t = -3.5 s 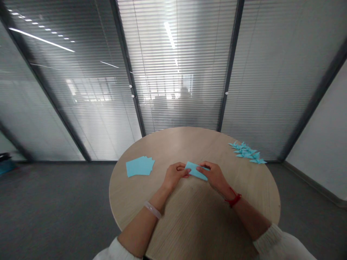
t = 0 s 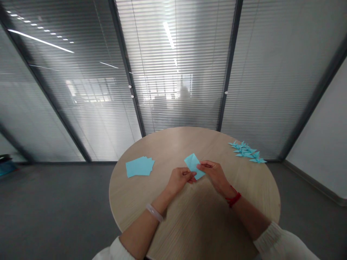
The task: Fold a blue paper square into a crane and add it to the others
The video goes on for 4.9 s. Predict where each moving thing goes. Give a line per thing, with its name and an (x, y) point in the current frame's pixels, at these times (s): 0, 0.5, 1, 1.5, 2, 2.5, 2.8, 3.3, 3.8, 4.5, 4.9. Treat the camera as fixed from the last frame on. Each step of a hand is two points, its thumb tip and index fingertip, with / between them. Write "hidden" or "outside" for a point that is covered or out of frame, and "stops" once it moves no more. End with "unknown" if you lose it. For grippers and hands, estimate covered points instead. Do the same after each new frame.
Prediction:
blue paper square: (194, 166) (194, 167) (193, 168) (193, 168) (193, 168) (192, 167) (186, 165) (186, 165) (195, 171) (195, 173) (195, 175)
left hand: (197, 173)/(195, 179) (193, 169)/(192, 176) (191, 166)/(188, 171) (188, 163)/(188, 167) (188, 163)/(188, 164) (190, 165)/(190, 167) (185, 163)/(185, 167) (187, 166)/(184, 169) (194, 172)/(195, 174) stops
right hand: (197, 167)/(197, 165) (196, 166)/(196, 166) (196, 168)/(196, 167) (195, 168)/(195, 167) (196, 168)/(195, 168) (196, 168)/(196, 167) (194, 171)/(195, 159) (192, 176)/(188, 176) (196, 168)/(195, 167) (196, 168)/(194, 166) (195, 169)/(193, 169)

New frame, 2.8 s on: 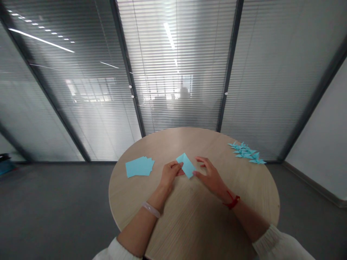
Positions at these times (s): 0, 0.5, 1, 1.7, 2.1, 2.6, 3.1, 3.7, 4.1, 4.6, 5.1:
blue paper square: (187, 165) (186, 166) (195, 171) (195, 173) (195, 175) (196, 177) (197, 175) (194, 173) (195, 171) stops
left hand: (185, 163)/(185, 167) (187, 166)/(184, 169) (194, 172)/(195, 174) (195, 172)/(195, 174) (193, 172)/(195, 176) (193, 174)/(196, 177) (195, 174)/(195, 175) (192, 168)/(190, 170) (193, 168)/(191, 177) stops
right hand: (194, 172)/(195, 159) (192, 176)/(188, 176) (196, 168)/(195, 167) (196, 168)/(194, 167) (195, 169)/(193, 169) (195, 170)/(193, 171) (197, 167)/(195, 169) (198, 166)/(197, 170) (199, 166)/(197, 168) stops

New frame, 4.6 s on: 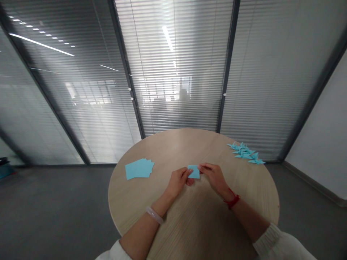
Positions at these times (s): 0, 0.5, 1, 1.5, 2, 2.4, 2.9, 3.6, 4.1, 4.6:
left hand: (193, 169)/(193, 178) (192, 169)/(191, 179) (191, 168)/(188, 179) (188, 165)/(189, 170) (188, 166)/(193, 163) (192, 169)/(195, 174) (194, 172)/(193, 177) (193, 172)/(193, 165) (189, 167)/(190, 164) (190, 179)/(191, 164)
right hand: (199, 166)/(197, 170) (200, 165)/(198, 167) (200, 164)/(198, 165) (196, 170)/(193, 171) (194, 172)/(195, 175) (199, 165)/(199, 167) (197, 166)/(196, 164) (196, 168)/(198, 175) (197, 168)/(200, 174) (202, 165)/(201, 162)

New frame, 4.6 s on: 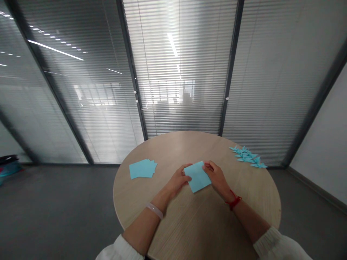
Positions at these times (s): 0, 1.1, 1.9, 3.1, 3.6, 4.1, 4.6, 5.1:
blue paper square: (197, 176) (193, 176) (188, 177) (189, 178) (190, 179) (191, 181) (190, 183) (190, 184)
left hand: (192, 180)/(193, 166) (189, 167)/(192, 173) (184, 164)/(185, 170) (191, 168)/(187, 174) (192, 169)/(186, 176) (193, 169)/(189, 174) (192, 168)/(190, 173) (190, 167)/(188, 174)
right hand: (204, 166)/(203, 164) (200, 169)/(200, 164) (197, 175)/(191, 172) (196, 171)/(194, 170) (194, 176)/(193, 179) (193, 177)/(194, 180) stops

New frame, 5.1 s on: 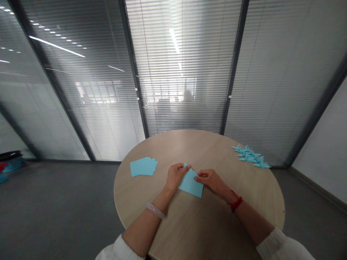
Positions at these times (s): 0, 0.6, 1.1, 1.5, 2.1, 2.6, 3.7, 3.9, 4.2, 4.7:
left hand: (191, 165)/(189, 173) (190, 165)/(191, 171) (189, 163)/(192, 171) (188, 163)/(190, 172) (195, 171)/(188, 176) (195, 173)/(191, 176) (193, 170)/(190, 171) (193, 169)/(190, 170) stops

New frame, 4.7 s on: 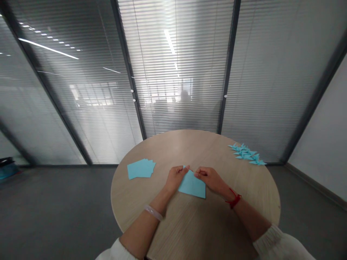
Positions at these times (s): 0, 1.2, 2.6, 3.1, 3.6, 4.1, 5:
blue paper square: (192, 184) (196, 175) (187, 171) (189, 171) (191, 173) (192, 173) (193, 175)
left hand: (190, 167)/(189, 177) (184, 164)/(190, 169) (185, 166)/(187, 172) (191, 172)/(191, 172) (195, 174)/(195, 175) (196, 175)/(195, 176) (197, 178)/(196, 180)
right hand: (193, 174)/(197, 180) (203, 164)/(202, 168) (194, 179)/(191, 176) (194, 175)/(194, 177) (194, 174)/(199, 172) (195, 173)/(200, 165) (195, 173)/(198, 161)

